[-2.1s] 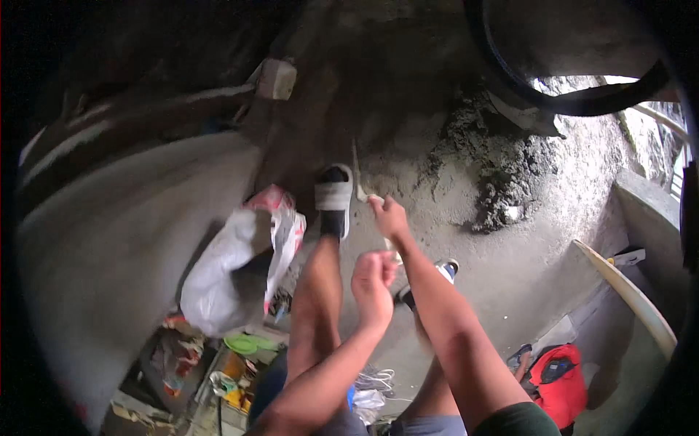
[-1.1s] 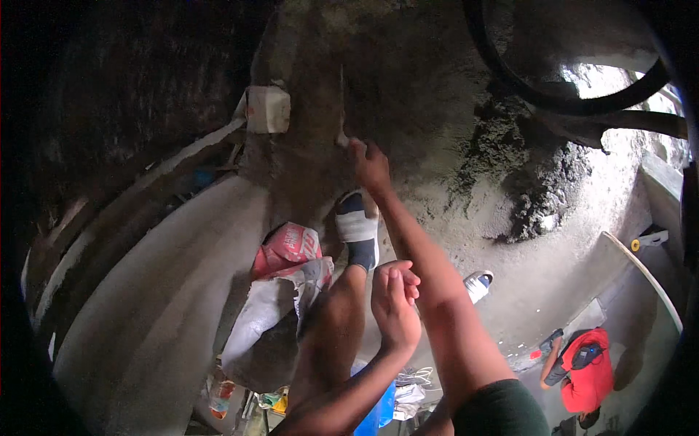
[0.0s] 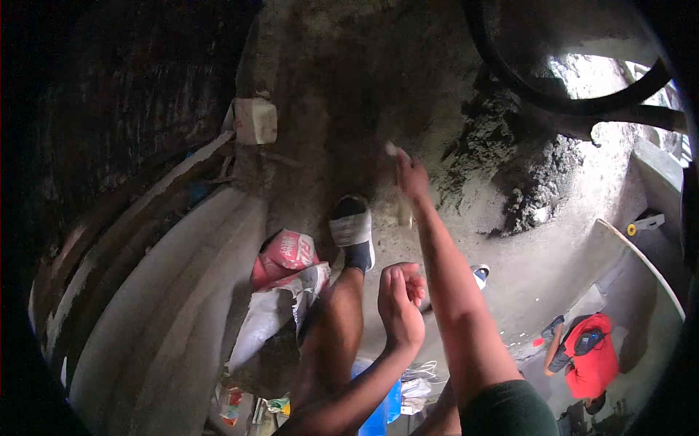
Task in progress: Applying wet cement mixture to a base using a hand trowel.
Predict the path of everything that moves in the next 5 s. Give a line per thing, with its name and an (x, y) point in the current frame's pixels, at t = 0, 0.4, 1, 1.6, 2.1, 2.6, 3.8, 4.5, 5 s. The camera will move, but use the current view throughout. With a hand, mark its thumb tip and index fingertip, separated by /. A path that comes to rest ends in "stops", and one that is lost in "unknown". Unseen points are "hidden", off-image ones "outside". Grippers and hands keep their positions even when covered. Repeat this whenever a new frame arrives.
metal hand trowel with pale handle: (390, 146) (370, 140) (452, 161) (423, 95) (401, 122) (443, 162) (394, 65) (397, 59) (449, 127)
left hand: (413, 266)/(433, 264) (398, 262)/(419, 259) (406, 258)/(428, 258) (388, 256)/(414, 254) (412, 256)/(434, 257) (396, 254)/(417, 254) (439, 155)/(457, 171) (451, 130)/(466, 162) (449, 122)/(470, 149)
right hand: (420, 148)/(427, 151) (385, 146)/(395, 147) (443, 164)/(442, 169) (427, 104)/(424, 107) (410, 133)/(419, 140) (439, 166)/(448, 172) (405, 83)/(418, 83) (407, 69)/(419, 76) (448, 128)/(451, 132)

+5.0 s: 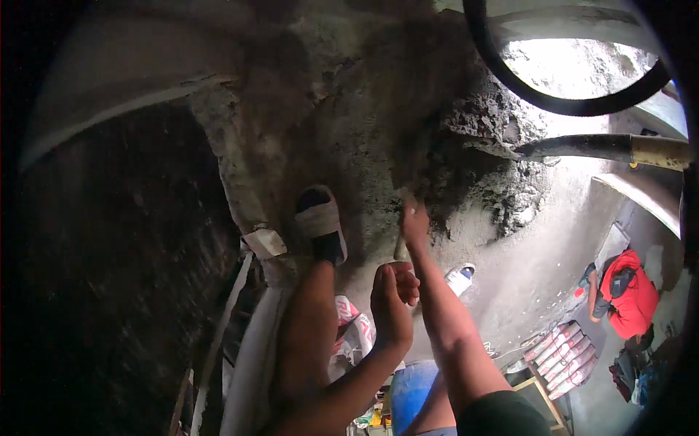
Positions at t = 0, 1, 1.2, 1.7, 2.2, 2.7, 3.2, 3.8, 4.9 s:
metal hand trowel with pale handle: (406, 187) (381, 81) (424, 114) (399, 82) (432, 67) (358, 106) (380, 185) (396, 238) (441, 267)
left hand: (382, 264)/(406, 264) (380, 254)/(405, 258) (370, 249)/(396, 254) (389, 252)/(411, 258) (388, 253)/(410, 259) (380, 254)/(401, 257) (386, 263)/(406, 267) (408, 279)/(424, 282) (450, 291)/(459, 299)
right hand: (404, 192)/(410, 188) (392, 91)/(396, 97) (419, 125)/(407, 123) (406, 90)/(409, 94) (434, 79)/(432, 88) (374, 113)/(383, 116) (391, 190)/(395, 189) (409, 239)/(418, 238) (452, 269)/(460, 264)

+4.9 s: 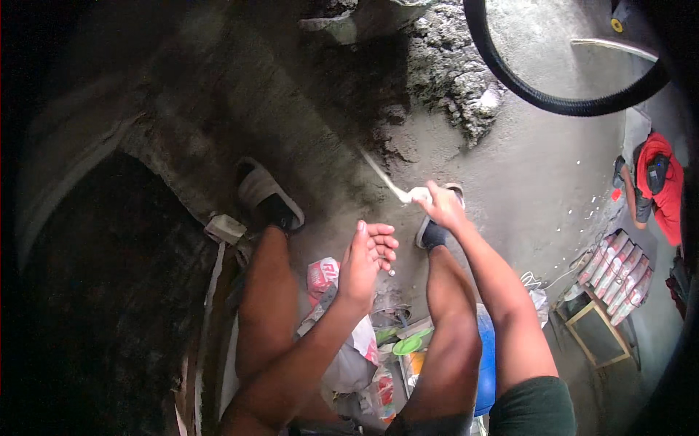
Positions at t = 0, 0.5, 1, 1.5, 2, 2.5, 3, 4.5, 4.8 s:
metal hand trowel with pale handle: (403, 196) (441, 173) (416, 201) (464, 174) (472, 145) (455, 169) (474, 172) (359, 154) (426, 165)
left hand: (359, 219)/(390, 228) (379, 226)/(406, 236) (448, 273)/(454, 286) (454, 253)/(459, 267) (454, 253)/(460, 268) (453, 254)/(462, 268) (449, 245)/(458, 261) (377, 217)/(407, 229) (395, 228)/(419, 243)
right hand: (415, 195)/(429, 187) (457, 173)/(465, 162) (434, 195)/(440, 182) (482, 174)/(488, 160) (487, 142)/(495, 129) (469, 164)/(477, 151) (489, 169)/(497, 158) (370, 153)/(387, 152) (440, 165)/(455, 165)

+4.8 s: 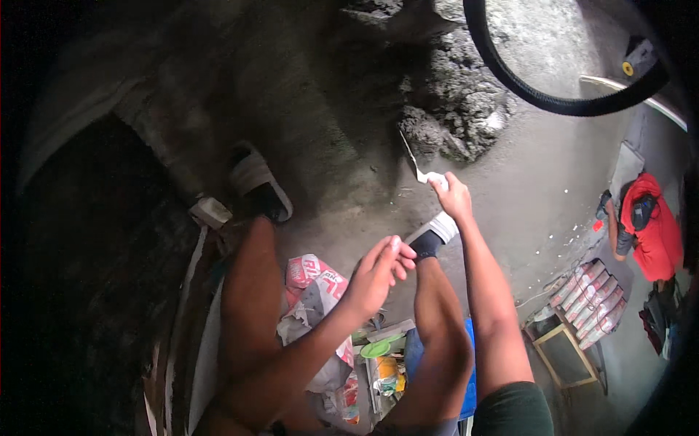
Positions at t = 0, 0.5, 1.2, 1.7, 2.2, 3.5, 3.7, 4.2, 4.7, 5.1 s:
metal hand trowel with pale handle: (419, 175) (510, 180) (559, 242) (598, 263) (541, 246) (419, 171) (420, 188) (526, 164) (389, 216) (320, 234)
left hand: (392, 235)/(412, 252) (366, 237)/(379, 249) (311, 395)/(315, 391) (373, 387)/(377, 383) (361, 406)/(366, 403) (496, 287)/(502, 286) (494, 287)/(503, 283) (496, 280)/(505, 276) (467, 290)/(477, 286) (446, 306)/(455, 302)
right hand: (433, 178)/(447, 179) (500, 198)/(496, 202) (545, 287)/(552, 264) (578, 286)/(585, 271) (548, 264)/(558, 240) (447, 177)/(456, 163) (449, 190)/(460, 176) (526, 179)/(528, 176) (421, 217)/(425, 202) (343, 240)/(340, 220)

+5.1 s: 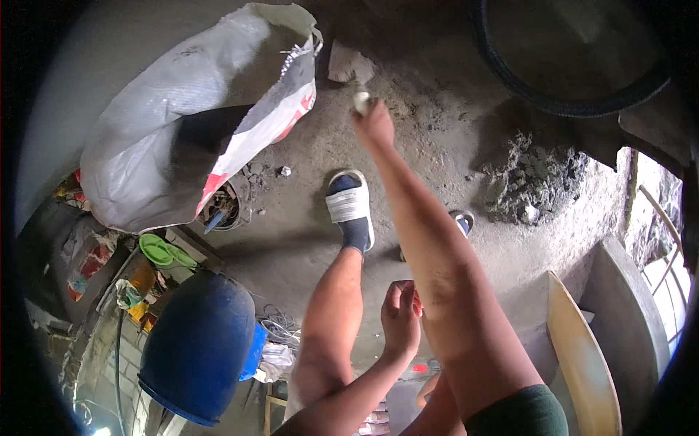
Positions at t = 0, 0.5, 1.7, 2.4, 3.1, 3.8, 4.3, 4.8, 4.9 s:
metal hand trowel with pale handle: (355, 78) (332, 99) (332, 99) (332, 99) (332, 99) (332, 99) (332, 99) hidden hidden
left hand: (408, 281)/(419, 287) (381, 311)/(380, 309) outside (585, 319)/(571, 323) unknown
right hand: (356, 110)/(377, 100) (495, 364)/(499, 363) (490, 393)/(486, 391) unknown

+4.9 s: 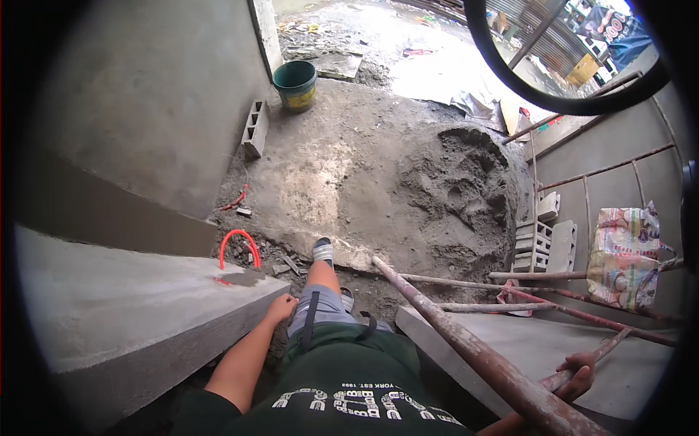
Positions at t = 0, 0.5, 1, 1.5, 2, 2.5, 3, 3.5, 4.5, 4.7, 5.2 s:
left hand: (297, 297)/(293, 300) (306, 285)/(304, 289) (288, 293)/(286, 297) (289, 291)/(288, 295) (288, 295)/(286, 300) (286, 297)/(285, 302) (286, 299)/(284, 304) (289, 295)/(288, 301) (287, 295)/(285, 300) (289, 294)/(287, 299) (283, 293)/(280, 298)

